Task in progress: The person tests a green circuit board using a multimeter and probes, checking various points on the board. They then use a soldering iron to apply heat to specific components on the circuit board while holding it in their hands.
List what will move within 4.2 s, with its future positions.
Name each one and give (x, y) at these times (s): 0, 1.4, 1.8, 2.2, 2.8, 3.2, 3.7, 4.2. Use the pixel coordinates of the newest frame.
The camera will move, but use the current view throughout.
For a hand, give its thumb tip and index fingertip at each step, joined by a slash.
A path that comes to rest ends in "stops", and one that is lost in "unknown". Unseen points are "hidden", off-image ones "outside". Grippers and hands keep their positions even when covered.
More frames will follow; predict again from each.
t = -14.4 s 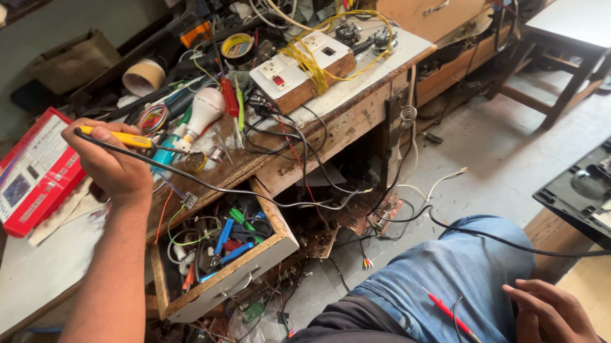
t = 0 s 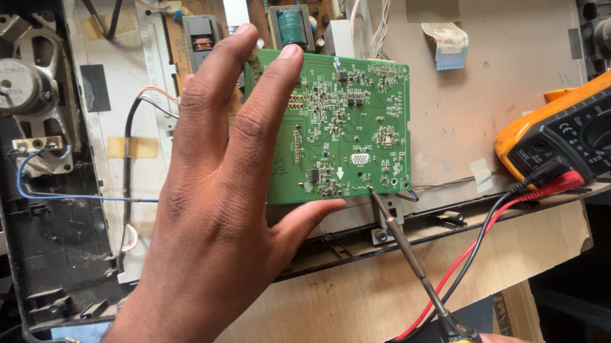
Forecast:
yellow soldering iron: hidden hidden hidden hidden (530, 243) (538, 254) outside hidden
green circuit board: (327, 127) (327, 133) (327, 141) (340, 141) (349, 130) (359, 149) (442, 332) (442, 332)
left hand: (343, 214)/(296, 60) (337, 218)/(283, 59) (336, 220)/(284, 65) (352, 213)/(380, 169) (352, 217)/(363, 211) (358, 225)/(366, 215) unknown

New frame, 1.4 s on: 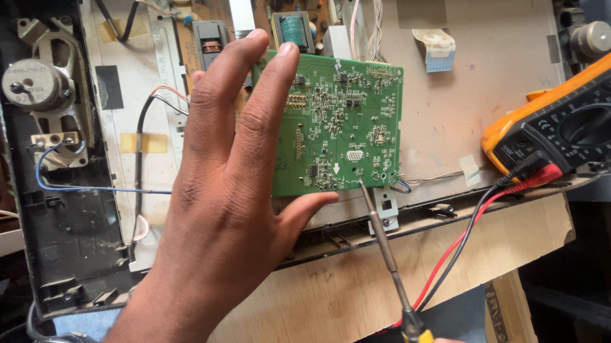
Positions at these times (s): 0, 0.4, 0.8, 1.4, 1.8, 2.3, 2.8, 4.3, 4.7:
yellow soldering iron: hidden hidden hidden (515, 232) (523, 242) outside hidden outside outside
green circuit board: (327, 124) (327, 131) (339, 131) (346, 123) (356, 139) (433, 292) stops
red multimeter probe: hidden hidden hidden hidden hidden hidden outside outside (334, 318)
black multimeter probe: hidden hidden hidden hidden hidden hidden hidden outside (434, 259)
left hand: (335, 206)/(287, 55) (335, 209)/(289, 60) (350, 199)/(375, 155) (350, 205)/(360, 199) (356, 211)/(363, 201) outside unknown

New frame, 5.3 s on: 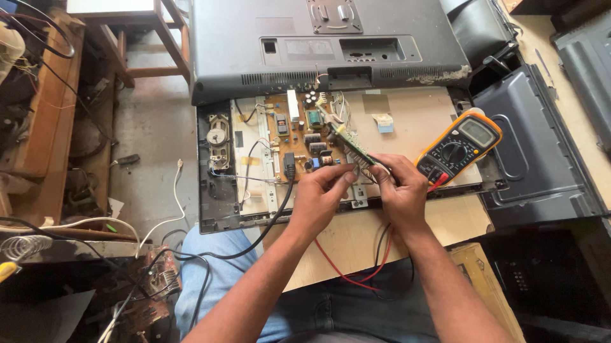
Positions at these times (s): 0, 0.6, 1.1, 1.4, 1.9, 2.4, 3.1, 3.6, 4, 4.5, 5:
green circuit board: (349, 145) (356, 147) (358, 153) (357, 146) (351, 142) (347, 132) (339, 140) (338, 140) (338, 140) (343, 137) (352, 132)
red multimeter probe: (336, 177) (343, 179) hidden hidden hidden (345, 168) (337, 183) (338, 181) (336, 182) (349, 171) (360, 165)
black multimeter probe: (380, 164) (383, 171) (380, 172) (387, 175) (390, 162) (390, 158) (380, 162) (380, 160) (381, 162) (381, 163) (388, 161)
left hand: (351, 176)/(354, 167) (354, 180)/(357, 169) (352, 174)/(352, 172) (360, 178)/(355, 169) (357, 171)/(355, 160) (353, 170)/(350, 163) (353, 182)/(352, 168) (352, 181)/(350, 165) (351, 182)/(349, 166) (355, 177)/(355, 164) (362, 170)/(361, 164)
right hand: (371, 165)/(372, 154) (375, 172)/(376, 158) (370, 182)/(372, 164) (385, 176)/(378, 162) (380, 161)/(378, 151) (379, 161)/(376, 155) (375, 163)/(371, 151) (374, 161)/(370, 147) (374, 163)/(370, 150) (368, 164)/(373, 152) (375, 163)/(379, 152)

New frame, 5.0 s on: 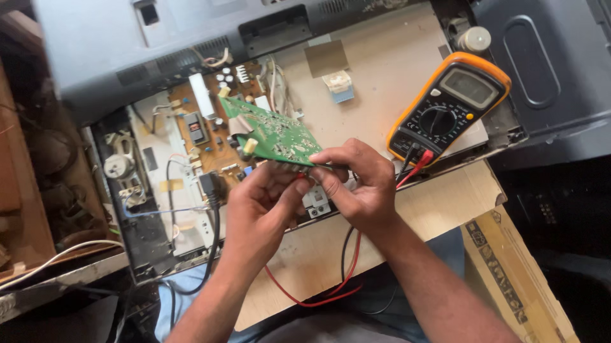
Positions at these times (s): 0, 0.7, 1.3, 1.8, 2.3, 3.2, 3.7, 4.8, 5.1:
green circuit board: (272, 135) (272, 147) (274, 148) (286, 149) (254, 182) (249, 180) (250, 185) (302, 164) (249, 211)
red multimeter probe: (297, 178) (291, 193) (290, 197) (284, 237) (262, 315) (262, 319) (263, 317) outside outside
black multimeter probe: (334, 166) (336, 183) (340, 189) (341, 185) (334, 197) (303, 218) (304, 214) (298, 278) (296, 296)
left hand: (303, 185)/(301, 173) (306, 196)/(301, 182) (307, 197)/(303, 181) (306, 238)/(308, 227) (285, 308)/(284, 301) (283, 314)/(285, 305) (283, 314)/(284, 306) outside outside
right hand: (317, 171)/(316, 158) (316, 190)/(314, 177) (316, 194)/(315, 182) (314, 194)/(322, 171) (320, 188)/(314, 193) (285, 213)/(279, 209) (289, 212)/(290, 205) (342, 189)/(345, 180) (305, 309)/(283, 305)

